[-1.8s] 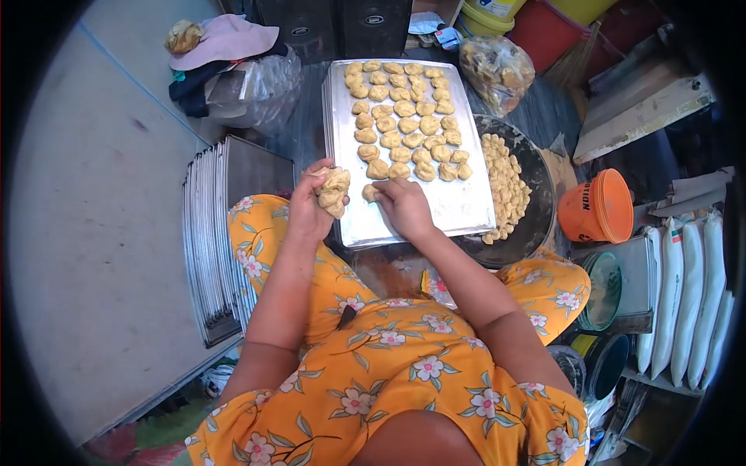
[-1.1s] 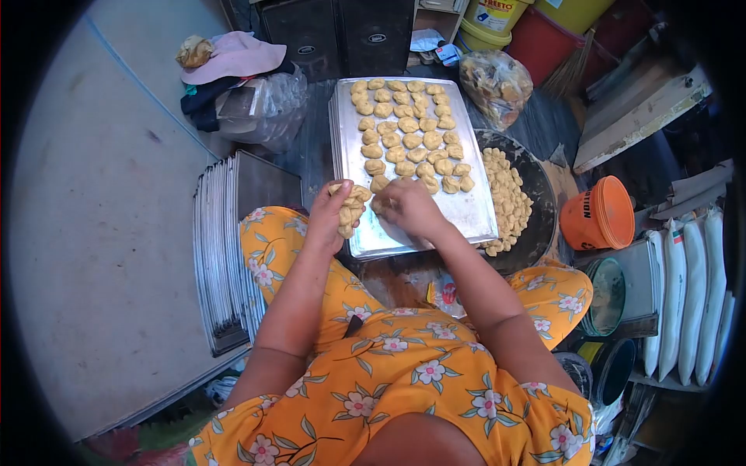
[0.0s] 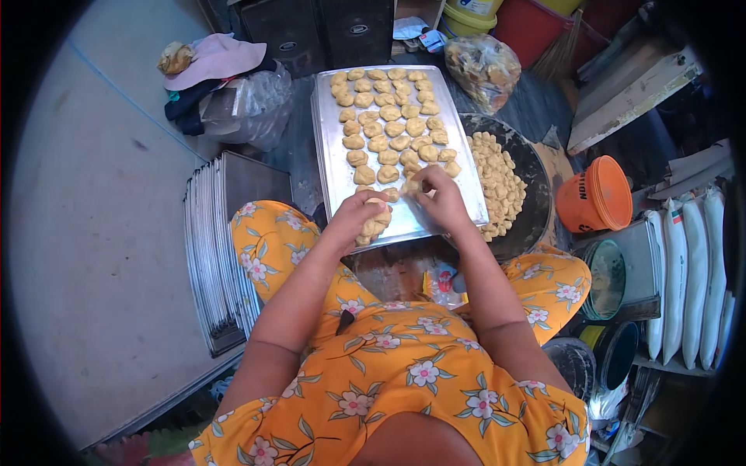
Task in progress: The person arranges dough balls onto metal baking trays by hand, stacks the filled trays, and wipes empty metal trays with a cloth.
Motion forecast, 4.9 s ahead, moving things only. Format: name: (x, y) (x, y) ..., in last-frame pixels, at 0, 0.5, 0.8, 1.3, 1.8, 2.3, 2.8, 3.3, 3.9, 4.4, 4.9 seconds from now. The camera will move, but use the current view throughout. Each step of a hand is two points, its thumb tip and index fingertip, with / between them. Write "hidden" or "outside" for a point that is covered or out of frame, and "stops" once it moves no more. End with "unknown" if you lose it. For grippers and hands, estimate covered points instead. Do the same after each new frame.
handful of dough pieces: (373, 221) (398, 221) (395, 220) (396, 231) (374, 224) (370, 223) (368, 215) hidden hidden hidden hidden
dough ball: hidden hidden hidden (416, 210) (457, 189) stops
left hand: (383, 204)/(389, 199) (396, 222)/(397, 179) (395, 220)/(404, 189) (400, 217)/(398, 179) (376, 214)/(378, 185) (371, 196)/(370, 184) (347, 192)/(359, 174) (402, 218)/(411, 210) (411, 224)/(420, 210) (416, 220)/(425, 206) (423, 224)/(431, 210)
right hand: (413, 195)/(414, 179) (422, 198)/(417, 192) (447, 188)/(443, 179) (429, 211)/(421, 201) (453, 189)/(453, 183) (388, 226)/(387, 210) (377, 225)/(372, 209) (427, 214)/(425, 204) (481, 212)/(482, 214) (454, 223)/(460, 215) (511, 177)/(512, 169)

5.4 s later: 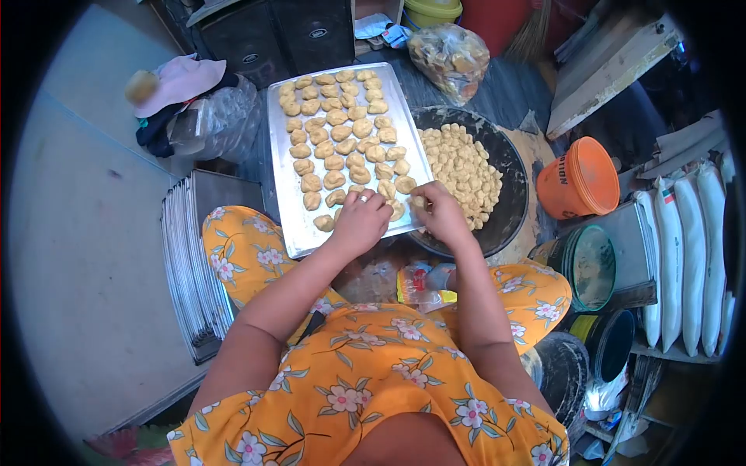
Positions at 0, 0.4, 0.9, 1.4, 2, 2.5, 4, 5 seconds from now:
pink patterned cloth: hidden hidden hidden hidden hidden hidden (261, 224) (186, 207)
left hand: (385, 222)/(388, 210) (385, 223)/(396, 208) (383, 232)/(395, 216) (365, 229)/(373, 210) (297, 167)/(283, 150) (251, 189)/(233, 170) (279, 219)/(281, 221) (208, 235)/(205, 234)
right hand: (415, 212)/(415, 192) (416, 207)/(416, 194) (401, 165)/(401, 150) (373, 97)/(378, 89) (412, 100)/(420, 94) (426, 119)/(429, 117) (275, 176)/(271, 169) (183, 186)/(187, 177)

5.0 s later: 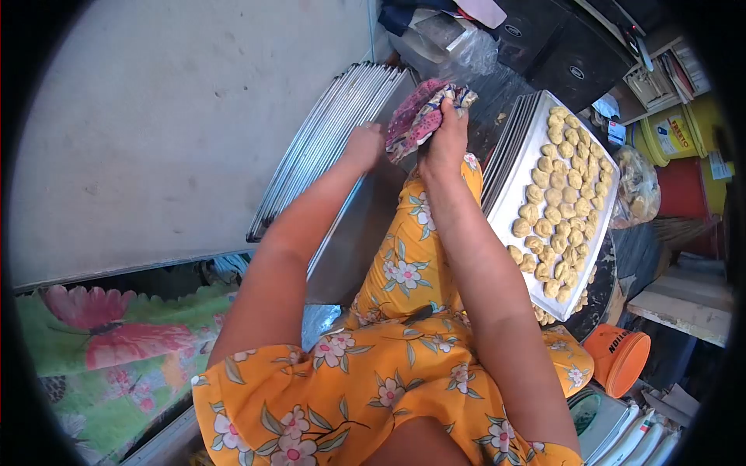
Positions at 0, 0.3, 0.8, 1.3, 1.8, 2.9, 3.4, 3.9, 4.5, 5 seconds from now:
bunch of yellow-stained metal trays: hidden hidden hidden hidden hidden (351, 226) (351, 226) (373, 231) (355, 238) (355, 238)
left hand: (381, 142)/(378, 137) (387, 145)/(386, 139) (424, 165)/(430, 156) (424, 163)/(426, 159) (433, 171)/(442, 163) (344, 255)/(325, 226) (329, 258)/(312, 240) (352, 281)/(353, 270) (336, 262)/(306, 241) (339, 266)/(310, 244)
right hand: (450, 99)/(450, 91) (451, 97)/(450, 88) (446, 95)/(447, 87) (446, 95)/(442, 90) (445, 98)/(430, 94) (441, 99)/(429, 97) (438, 100)/(430, 98) (434, 97)/(424, 96) stops

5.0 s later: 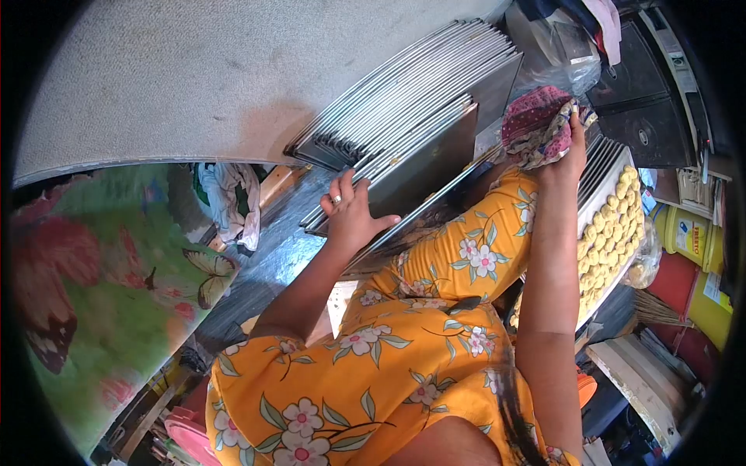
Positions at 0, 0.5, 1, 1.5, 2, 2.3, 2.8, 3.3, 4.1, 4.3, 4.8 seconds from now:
bunch of yellow-stained metal trays: (429, 203) (445, 196) (437, 201) (437, 201) (437, 201) (437, 201) (436, 201) (434, 198) (436, 197) (435, 195) (430, 190)
left hand: (394, 220)/(367, 185) (405, 236)/(403, 231) (392, 224)/(397, 219) (395, 225)/(366, 182) (395, 227)/(366, 185) (396, 228)/(370, 184) (397, 230)/(389, 209) (399, 248)/(396, 241) (395, 232)/(396, 223) (396, 237)/(396, 233) (399, 234)/(398, 230)

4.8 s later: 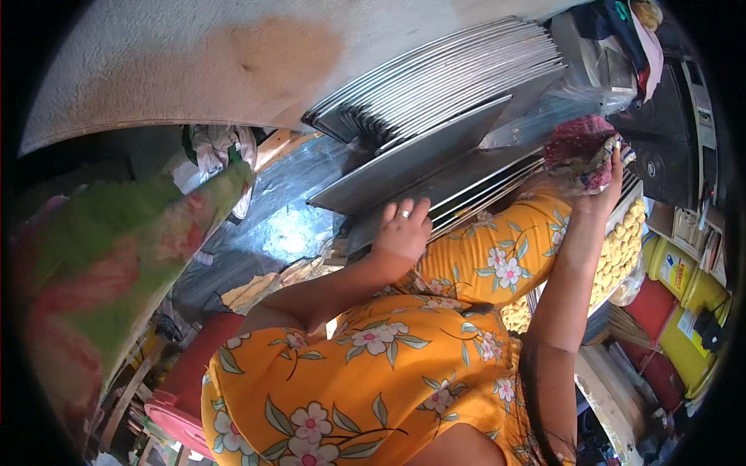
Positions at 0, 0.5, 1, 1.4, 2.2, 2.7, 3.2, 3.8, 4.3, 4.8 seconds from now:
pink patterned cloth: (583, 155) (579, 148) hidden hidden (557, 134) (699, 342) (566, 370) (543, 388) (455, 450) (390, 442)
bunch of yellow-stained metal trays: (471, 193) (493, 204) (457, 244) (456, 228) (493, 217) (591, 307) (577, 328) (579, 367) (526, 446) (448, 419)
left hand: (422, 230)/(422, 225) (422, 244)/(424, 208) (396, 232)/(397, 211) (379, 239)/(378, 226) (374, 231)/(374, 223) (415, 173)/(416, 175) (433, 164)/(439, 152) (587, 190)/(549, 183) (595, 393)/(578, 387) (515, 424)/(512, 403)
right hand: (615, 151)/(602, 132) (608, 141)/(602, 136) (529, 144)/(535, 142) (512, 143)/(514, 141) (559, 142)/(557, 138) (699, 355)/(708, 329) (578, 365)/(598, 353) (555, 389)/(565, 373) (466, 452)/(469, 449) (394, 448)/(395, 446)

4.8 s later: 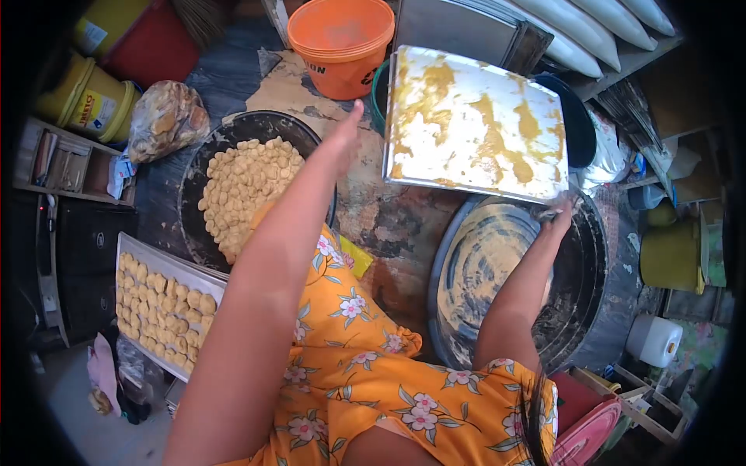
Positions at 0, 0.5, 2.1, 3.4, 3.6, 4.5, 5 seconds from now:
pink patterned cloth: (557, 207) (453, 208) hidden (146, 352) (146, 354) (146, 348) outside
bunch of yellow-stained metal trays: (478, 126) (486, 122) (470, 189) stops
empty metal tray: hidden hidden hidden (267, 429) (268, 421) (226, 437) outside
left hand: (363, 98)/(353, 119) (392, 131)/(385, 145) (260, 198)/(307, 171) (303, 452)/(299, 455) (322, 446)/(313, 444) (221, 464)/(223, 456) outside
right hand: (564, 195)/(561, 192) (468, 185)/(463, 179) (385, 127)/(385, 120) (119, 343)/(121, 351) (122, 345)/(123, 352) (121, 336)/(127, 348) outside

